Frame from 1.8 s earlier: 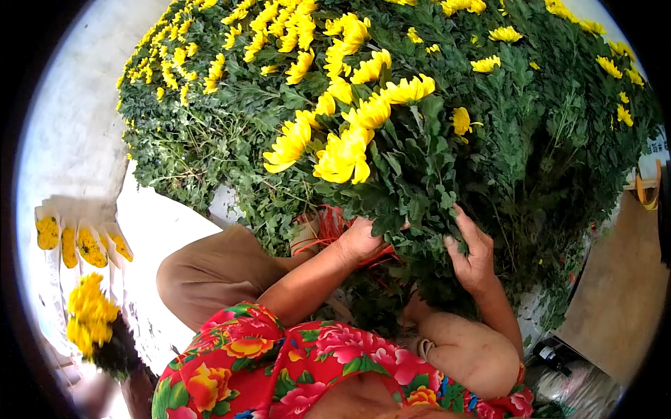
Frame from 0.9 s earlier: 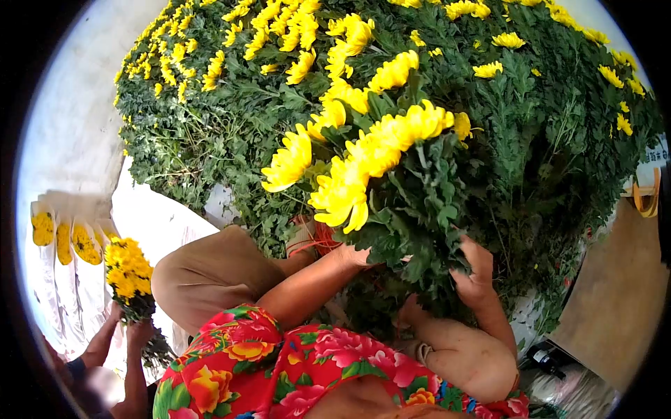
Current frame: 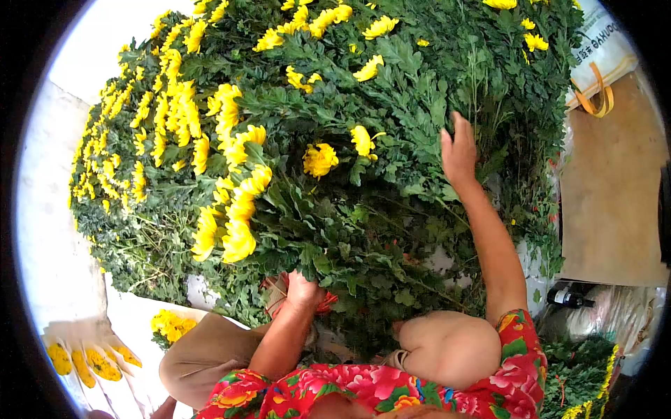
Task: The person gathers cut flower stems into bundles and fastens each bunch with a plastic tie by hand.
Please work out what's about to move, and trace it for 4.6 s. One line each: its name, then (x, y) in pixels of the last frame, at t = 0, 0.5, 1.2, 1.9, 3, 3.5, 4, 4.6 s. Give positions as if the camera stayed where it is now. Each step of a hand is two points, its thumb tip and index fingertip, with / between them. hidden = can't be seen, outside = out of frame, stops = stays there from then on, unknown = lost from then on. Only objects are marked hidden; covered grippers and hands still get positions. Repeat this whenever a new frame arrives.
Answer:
bunch of yellow chrysanthemums: (299, 230) (295, 236) (295, 235) (298, 238) (296, 241) (303, 240) (304, 241) (288, 243)
few leafy chrysanthemum stems: (421, 110) (428, 107) (425, 113) (412, 183) (437, 163) (488, 112) (403, 165) (652, 159)
left hand: (309, 248)/(318, 241) (305, 254)/(314, 247) (305, 257)/(311, 252) (306, 258)/(315, 248) (314, 265)/(317, 259) (319, 261)/(323, 255) (298, 257)/(308, 244) (278, 257)/(289, 244)
right hand: (446, 129)/(456, 112) (461, 155)/(460, 132) (448, 151)/(456, 124) (457, 204)/(445, 180) (462, 187)/(467, 155) (498, 155)/(504, 142) (445, 200)/(441, 166) (650, 159)/(643, 149)

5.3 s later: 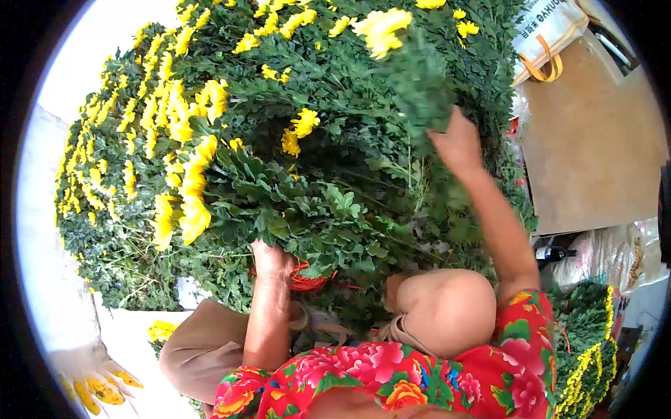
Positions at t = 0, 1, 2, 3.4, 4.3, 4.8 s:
bunch of yellow chrysanthemums: (275, 207) (272, 203) (276, 184) (283, 200) (246, 209) (303, 185)
few leafy chrysanthemum stems: (421, 89) (365, 114) hidden hidden hidden hidden
left hand: (269, 218)/(271, 203) (267, 216)/(277, 205) (284, 226)/(286, 222) (332, 263)/(325, 235) (311, 261)/(302, 244) (297, 249)/(296, 214)
right hand: (431, 132)/(448, 114) (384, 149)/(392, 112) (413, 227)/(406, 156) (366, 268)/(343, 249) (306, 297)/(270, 230) (370, 255)/(364, 201)

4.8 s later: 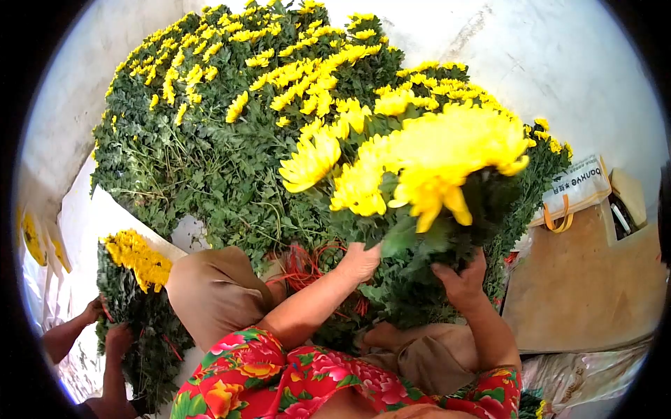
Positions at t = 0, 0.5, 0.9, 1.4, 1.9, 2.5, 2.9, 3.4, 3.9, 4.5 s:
bunch of yellow chrysanthemums: (419, 209) (401, 217) (415, 233) (464, 190) (536, 333) (391, 304) (353, 287) (396, 315) (398, 262) (398, 274)
left hand: (392, 242)/(391, 224) (415, 284)/(425, 238) (421, 281)/(427, 246) (431, 264)/(431, 233) (563, 325)/(586, 281) (422, 307)/(428, 295) (398, 342)/(420, 298) (361, 311)/(394, 281) (355, 291)/(362, 246) (347, 298)/(379, 253)
right hand: (434, 265)/(448, 235) (418, 271)/(422, 231) (433, 287)/(458, 257) (461, 297)/(491, 263) (538, 362)/(546, 311) (387, 410)/(382, 390) (399, 343)/(428, 284) (413, 332)/(428, 298) (479, 335)/(485, 332) (409, 356)/(411, 357)

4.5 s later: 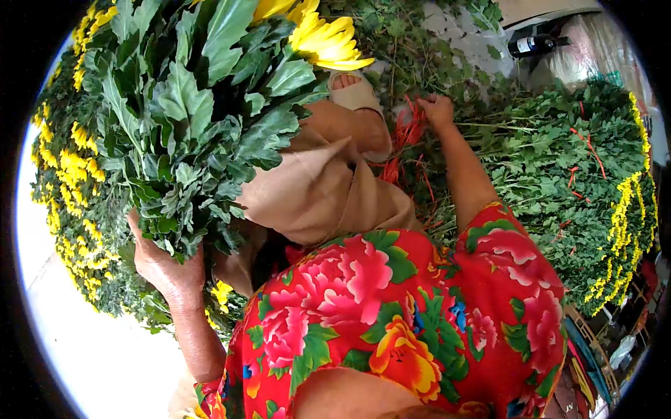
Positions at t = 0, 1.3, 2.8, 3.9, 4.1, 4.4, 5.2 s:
bunch of yellow chrysanthemums: (194, 136) (79, 233) (175, 251) (186, 249) (185, 246) (185, 246) (216, 216)
red plastic tie: (417, 111) hidden (167, 212) (168, 196) (171, 191) (158, 221) (180, 191)
left hand: (191, 227)/(131, 204) (134, 241)/(137, 236) (147, 206)/(147, 199) (157, 214)/(151, 198) (159, 207)/(154, 196) (138, 243)/(134, 237) (163, 207)/(159, 193)
right hand: (419, 100)/(423, 98) (155, 209)/(137, 217) (129, 181)/(129, 177) (131, 192)/(120, 191) (131, 198)/(122, 195) (142, 203)/(140, 198) (146, 201)/(140, 199)

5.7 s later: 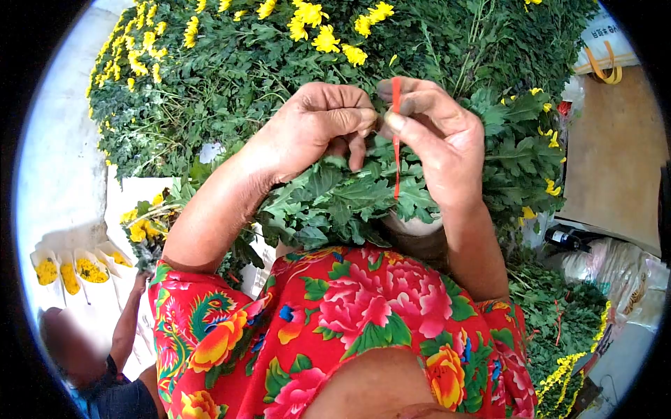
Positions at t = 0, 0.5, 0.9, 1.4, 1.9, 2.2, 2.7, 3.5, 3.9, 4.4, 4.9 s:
red plastic tie: (396, 141) (392, 142) (389, 142) (393, 151) (394, 151) (387, 161) (398, 139) (435, 163) (421, 136) (420, 159) (413, 142)
left hand: (370, 112)/(374, 131) (394, 131)/(389, 134) (391, 134)/(378, 134) (367, 137)/(362, 139) (376, 150)/(375, 137) (353, 136)/(356, 124) (397, 125)/(377, 149) (432, 125)/(425, 136) (421, 141)/(414, 140) (403, 142)/(406, 139) (401, 122)/(400, 119)
right hand: (394, 121)/(398, 114) (401, 101)/(392, 90) (415, 141)/(414, 134) (409, 146)/(410, 132) (413, 147)/(413, 142) (421, 202)/(424, 189) (422, 173)/(416, 174) (457, 169)/(459, 170) (442, 149)/(443, 138) (444, 129)/(444, 106) (433, 129)/(432, 120)

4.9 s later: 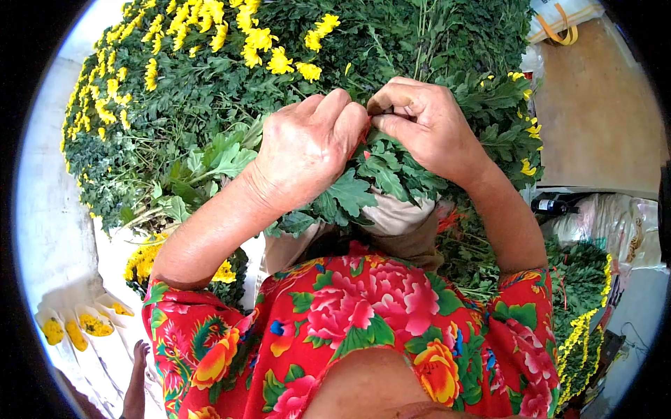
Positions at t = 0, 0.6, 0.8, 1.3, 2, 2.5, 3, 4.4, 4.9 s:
bunch of yellow chrysanthemums: (372, 162) (420, 143) (421, 129) (601, 284) (504, 350) hidden hidden hidden hidden
red plastic tie: (366, 145) (359, 170) (349, 129) (619, 314) hidden hidden hidden hidden hidden
loose yellow chrysanthemum stems: (425, 40) (425, 40) (425, 40) (425, 40) (425, 40) (425, 40) (431, 15) (384, 30) (384, 30)
left hand: (352, 129)/(349, 126) (347, 190)/(369, 119) (331, 162)/(373, 91) (549, 121)/(590, 113) (342, 47)/(346, 22) (300, 127)/(306, 103) (323, 112)/(324, 94) (307, 133)/(311, 117) (319, 100)/(321, 91)
right hand: (383, 128)/(380, 120) (403, 166)/(416, 142) (368, 231)/(375, 216) (625, 329)/(625, 311) (560, 358)/(560, 370) (487, 135)/(491, 131) (417, 35)/(444, 38) (465, 77)/(489, 59) (462, 41)/(463, 18)

